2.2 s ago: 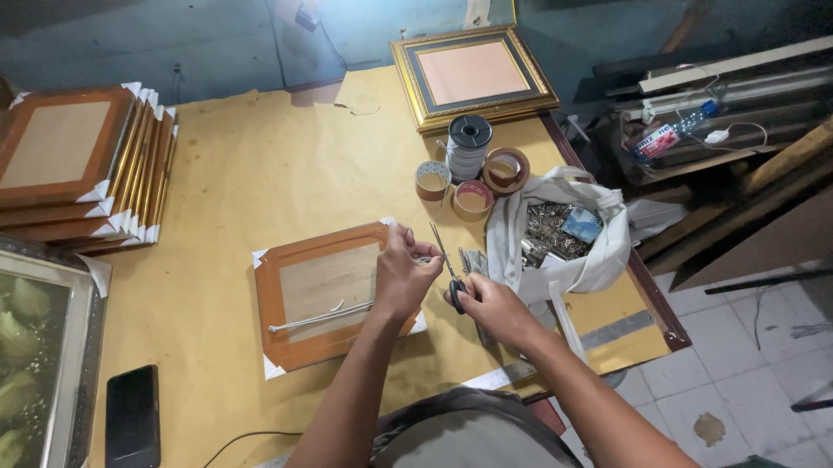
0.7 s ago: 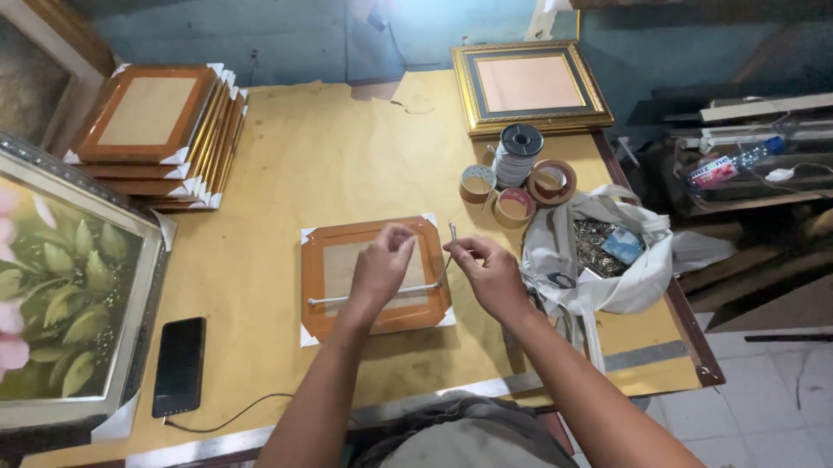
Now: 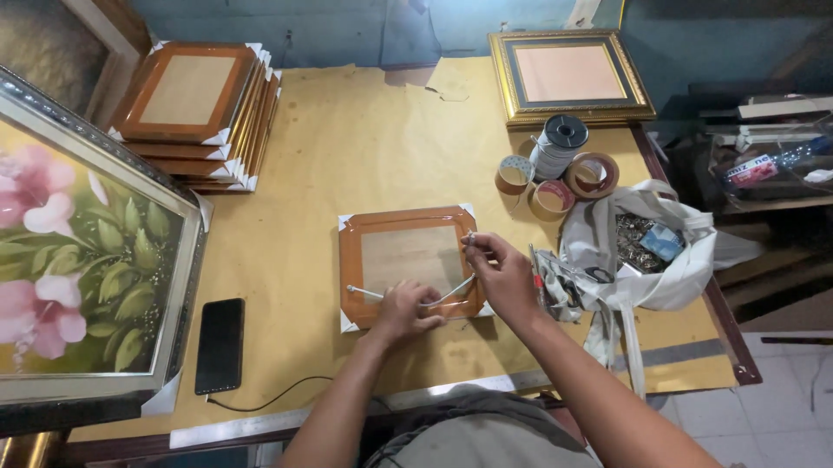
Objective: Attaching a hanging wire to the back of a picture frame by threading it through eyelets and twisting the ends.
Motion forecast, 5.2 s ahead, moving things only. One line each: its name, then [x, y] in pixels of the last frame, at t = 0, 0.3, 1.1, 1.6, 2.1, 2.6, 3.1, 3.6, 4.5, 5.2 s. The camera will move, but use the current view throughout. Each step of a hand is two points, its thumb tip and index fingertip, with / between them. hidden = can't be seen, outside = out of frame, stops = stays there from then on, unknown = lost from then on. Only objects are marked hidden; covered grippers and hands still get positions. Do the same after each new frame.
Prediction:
white hanging cord: [436, 302] [421, 288] [431, 287] [437, 286] [442, 307] [438, 305] [424, 304] [421, 281] [430, 276] [388, 302]
left hand: [441, 321]/[436, 300] [434, 292]/[436, 287] [433, 285]/[433, 282] [434, 293]/[435, 289] [450, 319]/[428, 316] [430, 323]/[432, 310] [424, 323]/[424, 308] [437, 284]/[432, 282] [438, 275]/[446, 277] [455, 264]/[454, 263]
right hand: [469, 249]/[463, 241] [436, 284]/[429, 277] [443, 297]/[439, 289] [520, 252]/[518, 245] [513, 232]/[518, 233] [476, 249]/[471, 253] [453, 278]/[458, 274] [445, 275]/[443, 281] [464, 291]/[446, 256] [453, 271]/[455, 248]

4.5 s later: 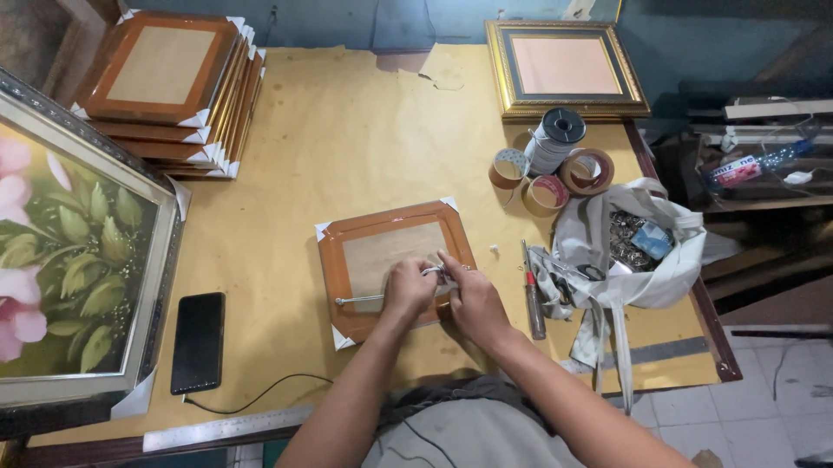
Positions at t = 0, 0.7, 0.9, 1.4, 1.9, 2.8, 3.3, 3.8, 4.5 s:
white hanging cord: [424, 273] [381, 300] [378, 301] [375, 300] [382, 300] [379, 296] [376, 298] [375, 298] [384, 297]
left hand: [433, 272]/[440, 274] [451, 261]/[449, 260] [451, 264]/[449, 261] [444, 271]/[444, 268] [449, 270]/[449, 258] [443, 271]/[445, 271] [434, 277]/[434, 269] [438, 276]/[438, 265] [444, 261]/[429, 258]
right hand: [460, 289]/[441, 253] [449, 269]/[451, 245] [457, 268]/[458, 247] [466, 258]/[465, 254] [462, 257]/[455, 250] [456, 266]/[449, 255] [445, 271]/[444, 264] [449, 272]/[448, 275] [464, 284]/[453, 248]

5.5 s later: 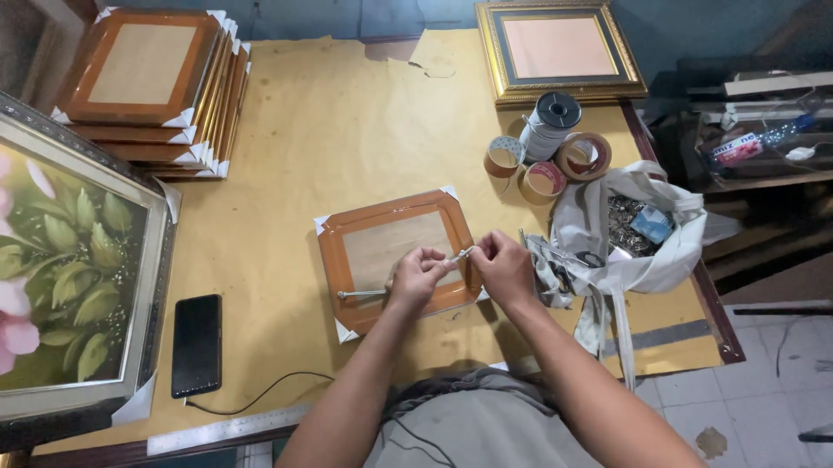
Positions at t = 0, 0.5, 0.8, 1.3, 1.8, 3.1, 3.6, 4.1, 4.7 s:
small dark picture frame with brown-taped back: [397, 260] [398, 257] [402, 253] [420, 228] [337, 234] [451, 216] [454, 234] [444, 247] [435, 235]
white hanging cord: [381, 291] [422, 280] [413, 291] [413, 291] hidden [427, 175] [493, 175] [404, 218] [416, 197]
left hand: [447, 263]/[442, 254] [443, 280]/[439, 263] [404, 324]/[405, 296] [392, 248]/[392, 224] [330, 200]/[345, 192] [416, 217]/[390, 199] [397, 207]/[391, 212] [371, 183]/[384, 209] [328, 168]/[359, 178]
right hand: [475, 250]/[480, 255] [469, 262]/[467, 269] [490, 255]/[474, 264] [525, 226]/[513, 216] [516, 186]/[477, 172] [458, 189]/[463, 150] [419, 226]/[395, 210] [413, 221]/[416, 212] [450, 194]/[445, 184]

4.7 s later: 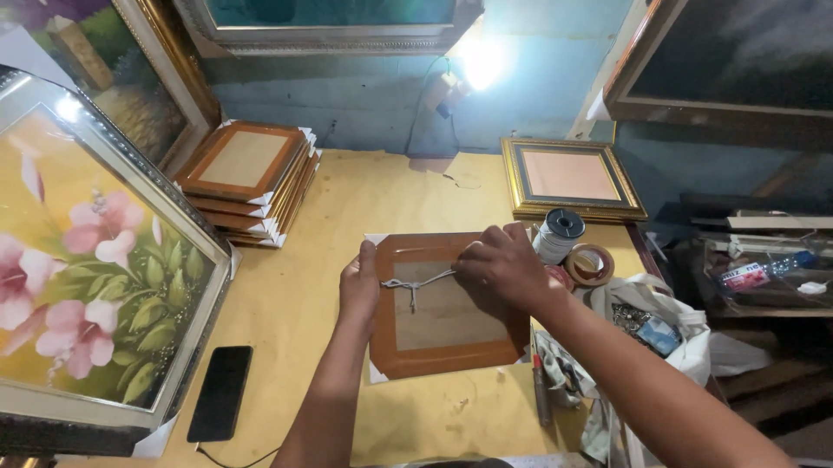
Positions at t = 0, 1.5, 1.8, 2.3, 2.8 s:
small dark picture frame with brown-taped back: [449, 306] [451, 220] [439, 222] [424, 222] [470, 216]
white hanging cord: [437, 277] [442, 181] [435, 178] [429, 175] hidden
left hand: [373, 241]/[393, 253] [396, 276]/[411, 270] [399, 279]/[434, 290] [431, 272]/[454, 278] [419, 221]/[408, 213]
right hand: [465, 274]/[461, 265] [483, 160]/[467, 157] [471, 156]/[452, 147] [458, 147]/[444, 112] [567, 180]/[554, 183]

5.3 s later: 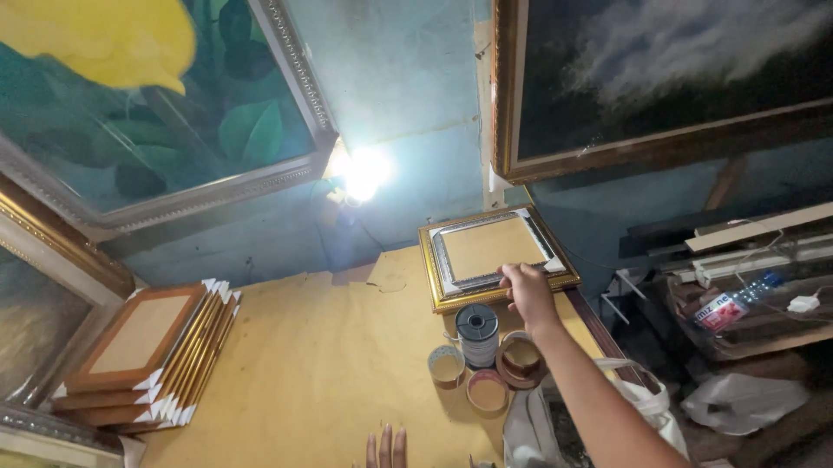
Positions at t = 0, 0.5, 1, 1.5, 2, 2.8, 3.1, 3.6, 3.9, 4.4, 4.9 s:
left hand: [403, 450]/[402, 428] outside/[386, 444] outside outside outside outside outside outside outside outside outside
right hand: [508, 268]/[496, 276] outside outside outside/[385, 460] outside/[388, 457] stops

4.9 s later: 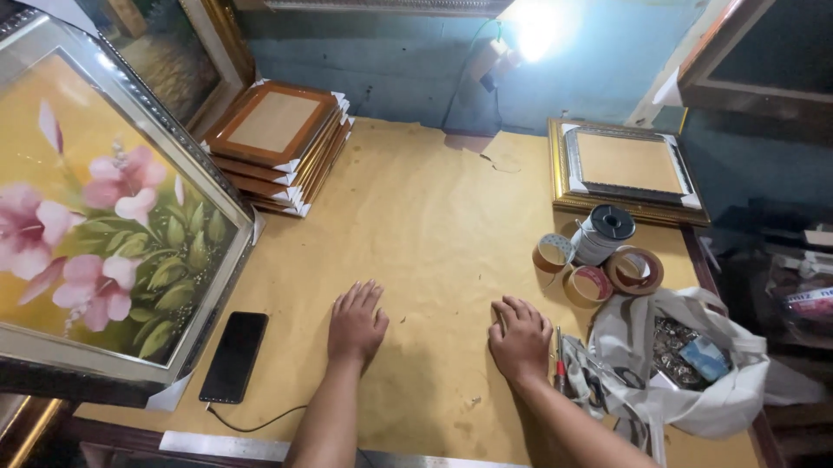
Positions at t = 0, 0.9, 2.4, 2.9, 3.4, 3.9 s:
small dark picture frame with brown-taped back: [273, 121] [273, 121] [273, 121] [273, 121] [276, 116] [343, 71]
left hand: [381, 313]/[381, 290] [381, 311]/[380, 287] [333, 248]/[338, 236] [293, 181]/[284, 161] [280, 158]/[291, 143] [300, 31]/[299, 25]

